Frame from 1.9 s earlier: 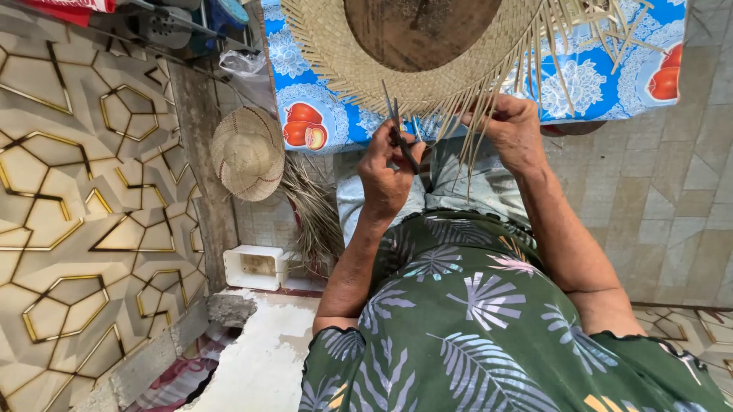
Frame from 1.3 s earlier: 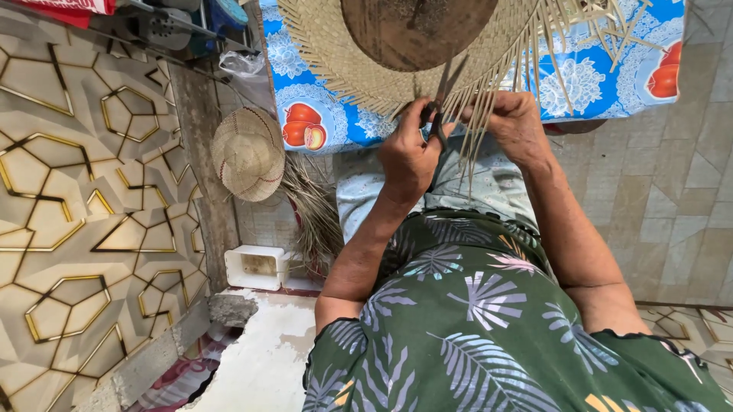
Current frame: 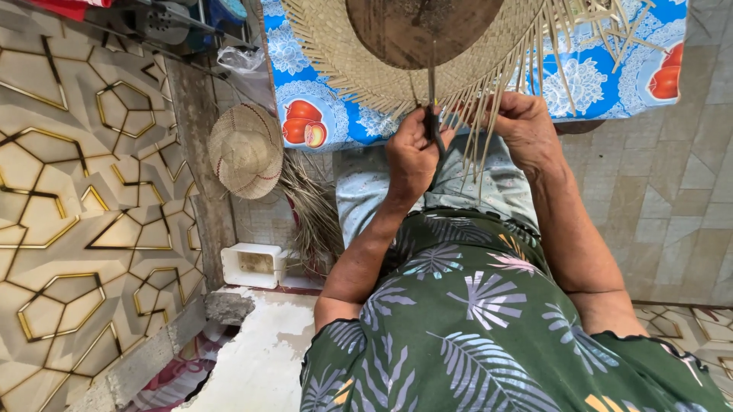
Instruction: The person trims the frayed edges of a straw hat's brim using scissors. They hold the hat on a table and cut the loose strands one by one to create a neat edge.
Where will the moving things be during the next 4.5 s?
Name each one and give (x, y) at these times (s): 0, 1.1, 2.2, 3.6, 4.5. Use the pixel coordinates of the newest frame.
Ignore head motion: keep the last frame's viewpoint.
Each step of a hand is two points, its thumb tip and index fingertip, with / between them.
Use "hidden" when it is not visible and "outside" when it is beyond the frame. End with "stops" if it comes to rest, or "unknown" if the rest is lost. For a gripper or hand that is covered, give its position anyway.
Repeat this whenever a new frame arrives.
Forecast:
black-handled scissors: (432, 110) (419, 126) (380, 142) (383, 140) (397, 135)
left hand: (453, 132)/(436, 105) (442, 148)/(424, 127) (392, 166)/(379, 144) (376, 178)/(367, 165) (379, 175)/(370, 164)
right hand: (463, 115)/(473, 106) (473, 137)/(460, 121) (448, 107)/(455, 117) (454, 105)/(451, 113) (459, 116)/(449, 118)

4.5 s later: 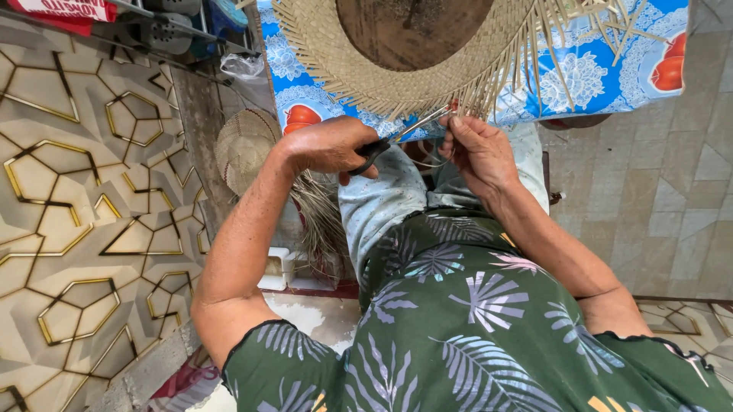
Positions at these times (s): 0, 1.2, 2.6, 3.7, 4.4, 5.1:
black-handled scissors: (392, 140) (413, 133) (412, 132) (374, 161) (294, 141) (417, 4)
frayed straw hat on wooden form: (415, 34) (415, 34) (415, 34) (415, 34) (415, 34) (429, 28)
left hand: (376, 180)/(366, 169) (395, 157)/(383, 153) (394, 163)/(386, 162) (366, 194)/(354, 184) (344, 139)/(310, 123) (425, 6)/outside
right hand: (454, 118)/(445, 121) (449, 119)/(442, 128) (447, 124)/(445, 133) (605, 46)/(615, 57) outside (511, 33)/(546, 59)

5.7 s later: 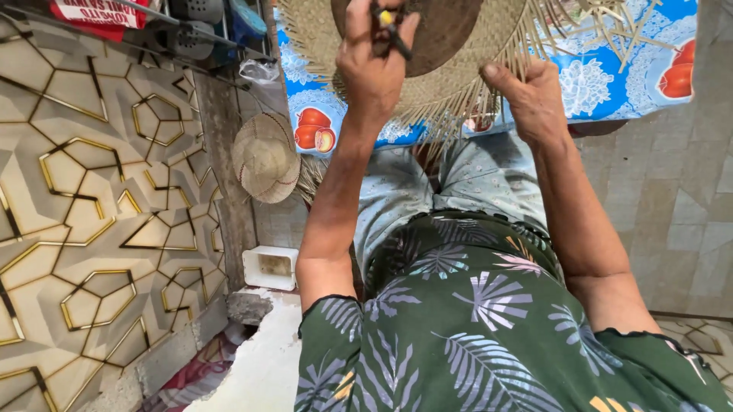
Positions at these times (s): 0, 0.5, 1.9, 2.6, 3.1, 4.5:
black-handled scissors: (387, 21) (368, 154) (406, 138) (413, 144) (401, 145) (406, 133)
left hand: (415, 21)/outside (398, 136)/(394, 134) (427, 132)/(399, 121) (434, 134)/(400, 121) (426, 133)/(401, 122) (443, 124)/(400, 111)
right hand: (484, 67)/(509, 90) (481, 127)/(478, 120) (444, 116)/(448, 109) (452, 115)/(459, 110) (449, 124)/(451, 128) (452, 105)/(451, 120)

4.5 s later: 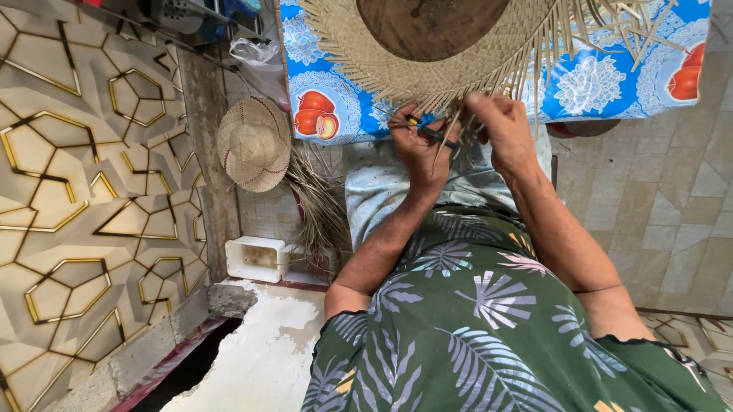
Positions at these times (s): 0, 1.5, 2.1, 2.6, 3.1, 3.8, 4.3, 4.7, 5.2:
black-handled scissors: (419, 126) (419, 138) (448, 155) (448, 160) (412, 179) (409, 170) (418, 148) (423, 137) (427, 130)
bunch of straw strands: hidden hidden (459, 134) (459, 135) (451, 122) stops
left hand: (459, 119)/(414, 103) (464, 138)/(420, 120) (466, 153)/(432, 131) (468, 163)/(446, 140) (423, 213)/(420, 182) (413, 201)/(408, 183) (418, 180)/(405, 168) (420, 170)/(425, 145) (422, 163)/(422, 145)
right hand: (471, 100)/(467, 115) (476, 115)/(463, 100) (450, 121)/(457, 130) (446, 120)/(450, 124) (458, 116)/(454, 120) (458, 115)/(455, 125) stops

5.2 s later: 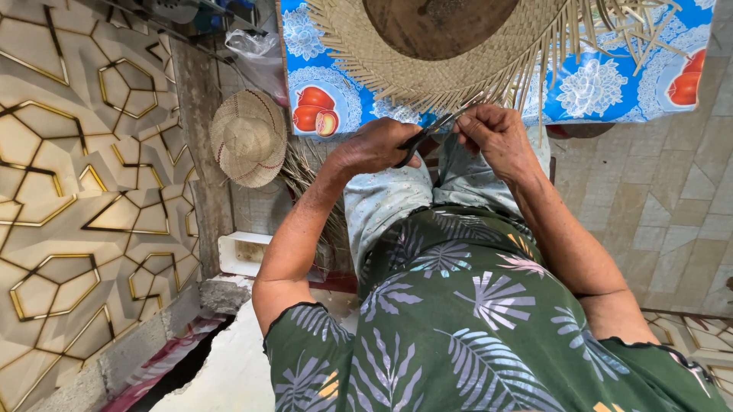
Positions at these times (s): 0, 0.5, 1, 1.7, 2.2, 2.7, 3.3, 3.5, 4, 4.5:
black-handled scissors: (428, 130) (430, 132) (429, 135) (390, 167) (374, 146) (421, 140) (433, 143) (434, 143) (415, 127) (432, 127)
bunch of straw strands: hidden hidden hidden hidden hidden hidden hidden hidden (458, 142) (457, 124)
left hand: (422, 164)/(423, 146) (435, 166)/(431, 141) (426, 161)/(432, 144) (399, 193)/(399, 172) (403, 165)/(389, 131) (452, 130)/(420, 112) (455, 140)/(429, 122) (456, 139)/(432, 122) (446, 141)/(419, 112) (457, 141)/(426, 115)
right hand: (460, 116)/(457, 127) (460, 117)/(458, 130) (460, 118)/(458, 129) outside (671, 19)/(667, 19) (494, 119)/(488, 107) (474, 98)/(476, 108) (468, 102)/(475, 113) (472, 108)/(474, 115) (476, 112)/(474, 118)

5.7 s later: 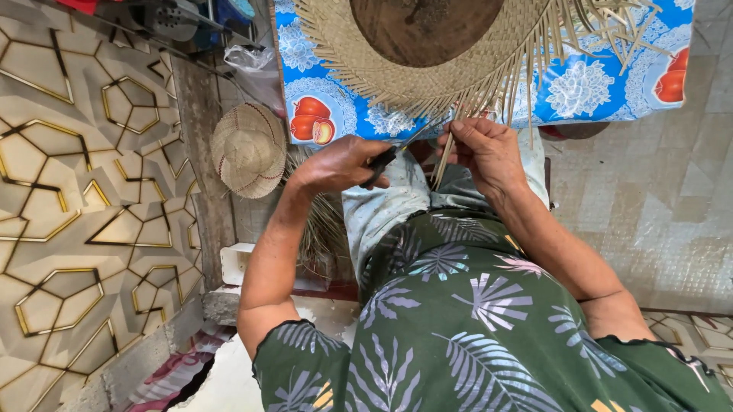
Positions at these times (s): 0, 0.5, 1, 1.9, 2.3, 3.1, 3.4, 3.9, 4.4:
black-handled scissors: (397, 150) (403, 144) (416, 130) (419, 130) (407, 134) (361, 137) (423, 150) (437, 144) (446, 155)
bunch of straw strands: (443, 158) (448, 159) (448, 159) (452, 159) (471, 165) hidden hidden hidden hidden
left hand: (388, 184)/(389, 167) (389, 179)/(382, 166) (407, 165)/(405, 154) (406, 151)/(413, 145) (396, 166)/(397, 158) (401, 150)/(375, 123) (444, 144)/(421, 124) (458, 140)/(437, 121) (466, 151)/(448, 134)
right hand: (453, 122)/(449, 128) (453, 122)/(450, 128) (451, 123)/(449, 128) (449, 123)/(452, 130) (475, 135)/(477, 133) outside (503, 125)/(492, 111) (478, 111)/(471, 106) (462, 105)/(470, 112)

